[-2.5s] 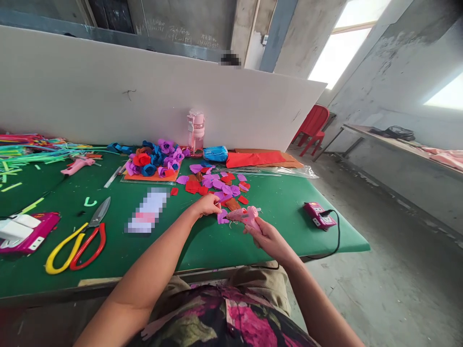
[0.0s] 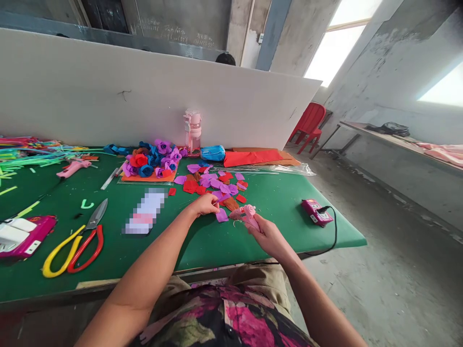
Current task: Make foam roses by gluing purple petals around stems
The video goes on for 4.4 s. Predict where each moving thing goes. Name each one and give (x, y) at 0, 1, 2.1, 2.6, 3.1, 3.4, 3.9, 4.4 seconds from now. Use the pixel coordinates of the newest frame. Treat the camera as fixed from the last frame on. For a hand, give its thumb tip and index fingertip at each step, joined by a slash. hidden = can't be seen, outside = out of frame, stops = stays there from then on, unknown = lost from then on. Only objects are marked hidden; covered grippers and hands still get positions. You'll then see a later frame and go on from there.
pink hot glue gun: (247, 214) (246, 215) (247, 213) (243, 215) (253, 213) (247, 215) (253, 214) (274, 201)
left hand: (221, 213)/(217, 210) (221, 213)/(217, 210) (220, 213)/(217, 211) (220, 213)/(217, 211) (221, 213)/(218, 211) (221, 213)/(219, 211) (221, 213)/(218, 212) (222, 203)/(217, 202)
right hand: (247, 224)/(250, 228) (246, 225)/(247, 229) (246, 224)/(249, 229) (242, 225)/(244, 229) (251, 222)/(253, 229) (246, 224)/(249, 232) (251, 223)/(253, 231) (270, 201)/(267, 206)

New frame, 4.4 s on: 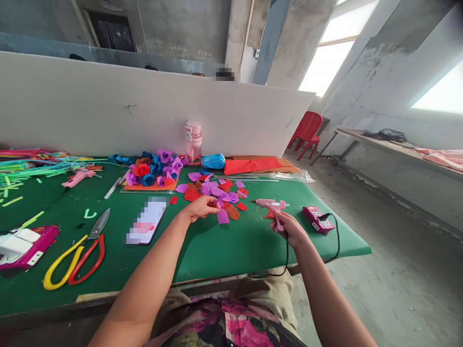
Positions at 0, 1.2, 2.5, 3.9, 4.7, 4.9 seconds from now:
purple foam petal: (223, 216) (217, 186) (221, 183) stops
thin wire stem: hidden (204, 183) (215, 186) hidden hidden hidden
left hand: (223, 212)/(218, 211) (204, 184)/(202, 186) (218, 189)/(215, 191) (221, 192)/(218, 192) stops
right hand: (270, 209)/(268, 214) (222, 183)/(218, 189) (226, 181)/(223, 187) stops

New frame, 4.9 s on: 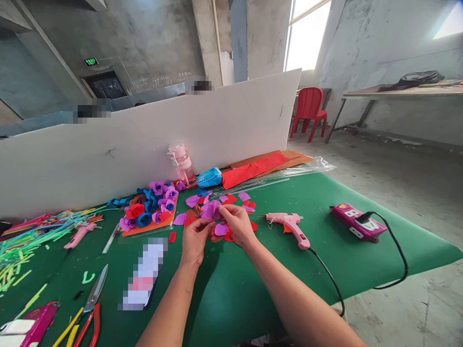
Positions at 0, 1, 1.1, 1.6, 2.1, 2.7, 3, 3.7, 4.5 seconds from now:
purple foam petal: (213, 209) (209, 209) (209, 210) (209, 210) (209, 211) (206, 208) (205, 208) (202, 219) (200, 221)
left hand: (216, 222)/(215, 222) (214, 222)/(213, 222) (214, 222)/(213, 222) (215, 223)/(214, 222) (215, 222)/(214, 222) (210, 220)/(210, 219) (209, 220)/(210, 220) (182, 216)/(187, 214) (190, 218)/(193, 215)
right hand: (219, 207)/(217, 216) (212, 215)/(210, 216) (211, 215)/(209, 216) (215, 208)/(213, 220) (216, 208)/(211, 218) (205, 220)/(204, 216) (205, 221)/(206, 220) (203, 232)/(204, 235) (201, 235)/(206, 230)

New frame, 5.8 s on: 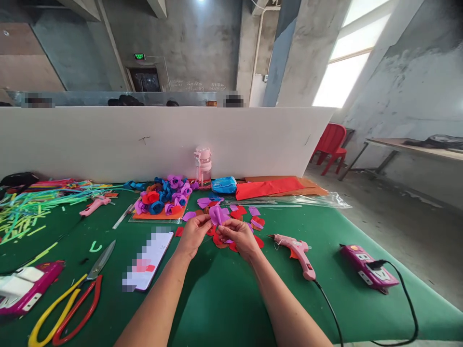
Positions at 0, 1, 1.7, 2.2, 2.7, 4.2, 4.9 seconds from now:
right hand: (220, 228)/(221, 228) (220, 227)/(220, 224) (217, 228)/(217, 225) (221, 224)/(222, 222) (221, 223)/(221, 222) (223, 226)/(215, 217) (223, 220)/(216, 221)

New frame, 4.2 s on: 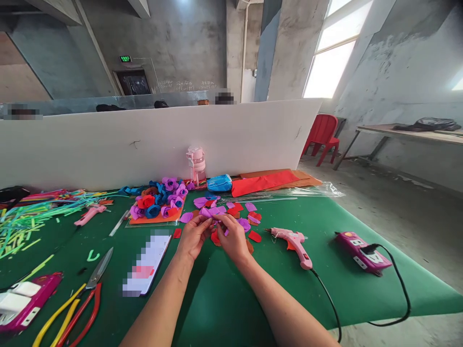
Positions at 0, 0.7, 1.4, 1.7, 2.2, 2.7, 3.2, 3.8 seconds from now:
purple foam petal: (211, 216) (211, 215) (212, 215) (212, 215) (220, 221) (220, 222) (218, 224) (206, 214)
left hand: (214, 220)/(211, 218) (209, 218)/(207, 218) (213, 222)/(212, 222) (214, 222)/(214, 222) (217, 226)/(219, 220) (218, 225)/(220, 221) (219, 225)/(221, 220) (210, 218)/(209, 218)
right hand: (219, 225)/(210, 216) (218, 219)/(211, 220) (213, 224)/(209, 229) (214, 225)/(209, 229) (214, 226)/(214, 214) (217, 224)/(216, 223) (219, 224)/(214, 224) (215, 223)/(210, 223)

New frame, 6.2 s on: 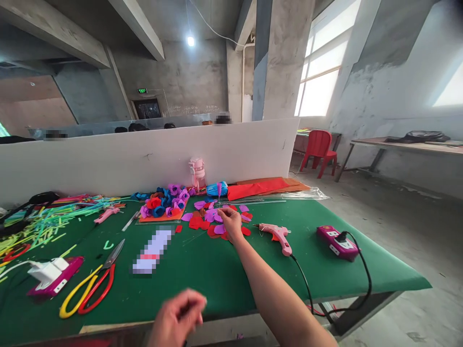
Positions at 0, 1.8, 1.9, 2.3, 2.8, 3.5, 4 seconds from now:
purple foam petal: (219, 189) (219, 186) (219, 187) (211, 188) (205, 193) (210, 199) (212, 200)
right hand: (219, 209)/(217, 211) (220, 206)/(218, 210) (220, 206)/(218, 210) (215, 209)/(214, 211) (214, 210)/(213, 208) (216, 209)/(216, 202) (216, 207)/(215, 204)

